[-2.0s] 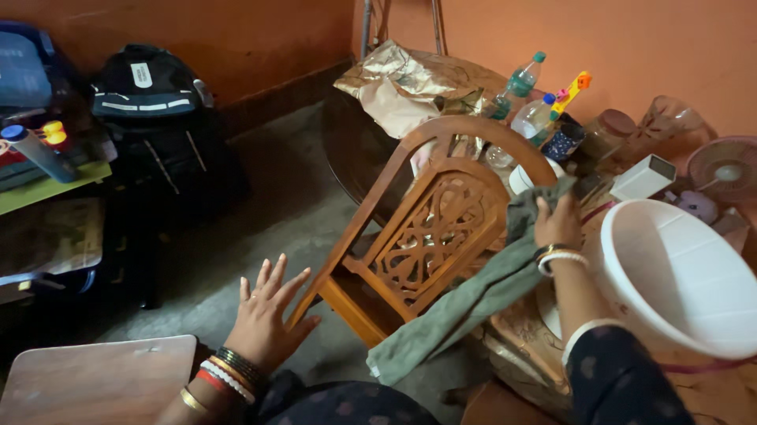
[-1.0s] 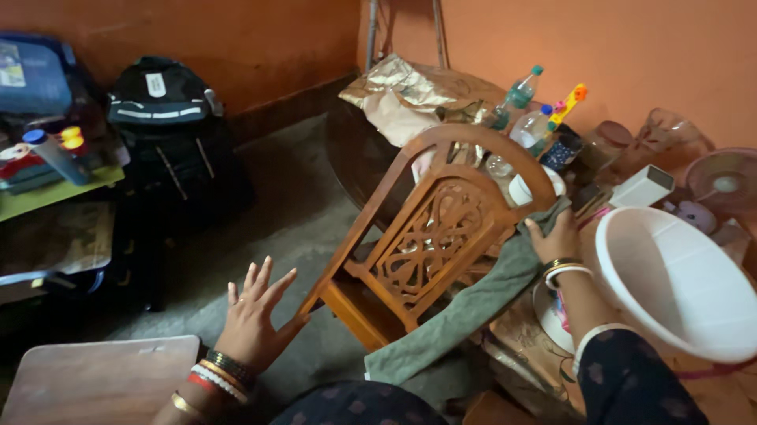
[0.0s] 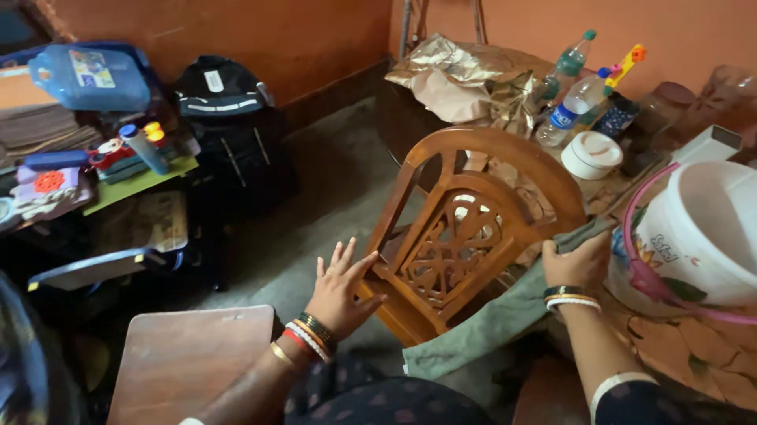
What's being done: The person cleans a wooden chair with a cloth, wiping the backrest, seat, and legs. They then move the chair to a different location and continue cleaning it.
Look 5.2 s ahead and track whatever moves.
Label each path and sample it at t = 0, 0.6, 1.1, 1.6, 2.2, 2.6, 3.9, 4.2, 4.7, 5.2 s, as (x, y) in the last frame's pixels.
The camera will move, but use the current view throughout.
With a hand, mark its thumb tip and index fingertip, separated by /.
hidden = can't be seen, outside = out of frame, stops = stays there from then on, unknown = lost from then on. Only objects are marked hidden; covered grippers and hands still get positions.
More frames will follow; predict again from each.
carved wooden chair: (452, 250) (411, 260) (379, 303) (329, 353) (304, 375) (272, 389) (276, 395) (291, 385) (311, 373) (291, 365)
grey-green cloth: (509, 307) (456, 323) (422, 369) (391, 402) (399, 412) (326, 399) outside (353, 416) outside (366, 417)
left hand: (384, 299)/(375, 252) (383, 337)/(374, 284) (368, 358)/(346, 298) (294, 370)/(288, 293) (275, 352)/(263, 283) (273, 366)/(269, 288) (272, 361)/(274, 289) (270, 355)/(276, 289) (269, 355)/(280, 291) (285, 340)/(260, 258)
right hand: (551, 240)/(610, 226) (488, 255)/(524, 240) (424, 317)/(461, 283) (386, 365)/(415, 324) (410, 395)/(438, 362) (321, 367)/(320, 332) (312, 354)/(321, 329) (358, 370)/(390, 329) (402, 400)/(430, 367) (373, 378)/(407, 402)

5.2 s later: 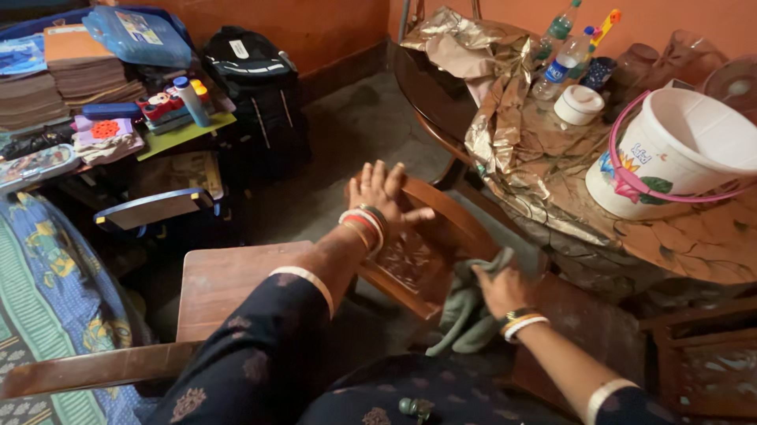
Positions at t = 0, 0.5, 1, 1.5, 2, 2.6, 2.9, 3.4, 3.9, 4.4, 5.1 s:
carved wooden chair: (416, 254) (383, 248) (379, 245) (367, 237) (386, 218) (388, 231) (393, 234) (385, 251) (380, 257) (387, 268) (395, 274)
grey-green cloth: (470, 301) (392, 307) (449, 290) (434, 223) (409, 208) (397, 226) (399, 230) (424, 221) (466, 180) (486, 184) (437, 190)
left hand: (433, 213)/(398, 162) (363, 181)/(334, 155) (372, 193)/(350, 162) (358, 187)/(344, 158) (339, 181)/(324, 153) (329, 197)/(292, 185) (336, 221)/(295, 214) (336, 235)/(305, 208) (339, 218)/(312, 202) (344, 227)/(327, 216) (318, 282)/(284, 266)
right hand: (476, 267)/(501, 288) (381, 276)/(410, 275) (481, 262)/(485, 255) (453, 208)/(442, 205) (411, 179)/(402, 176) (391, 194)/(386, 198) (391, 194)/(386, 197) (430, 180)/(427, 184) (488, 125)/(478, 128) (508, 128)/(502, 124) (446, 161)/(442, 161)

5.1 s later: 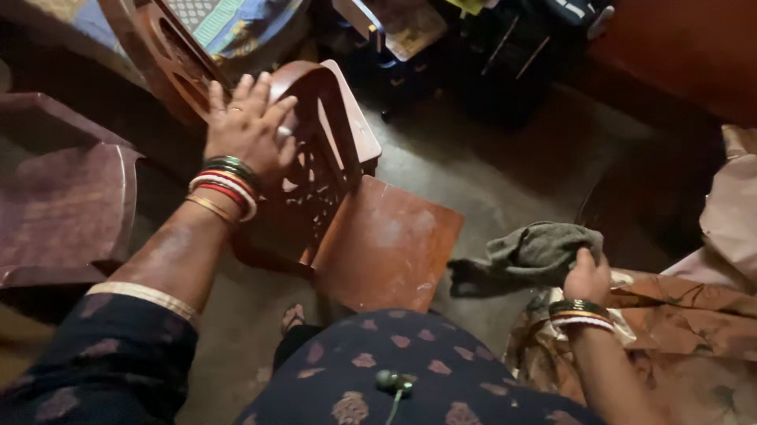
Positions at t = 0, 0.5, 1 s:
carved wooden chair: (343, 218) (365, 221) (364, 221)
grey-green cloth: (535, 254) (528, 242) (516, 267)
left hand: (288, 138)/(286, 96) (354, 187)/(346, 143) (384, 260)/(365, 235)
right hand: (583, 248)/(585, 244) (590, 238)/(569, 227) (565, 237)/(547, 243)

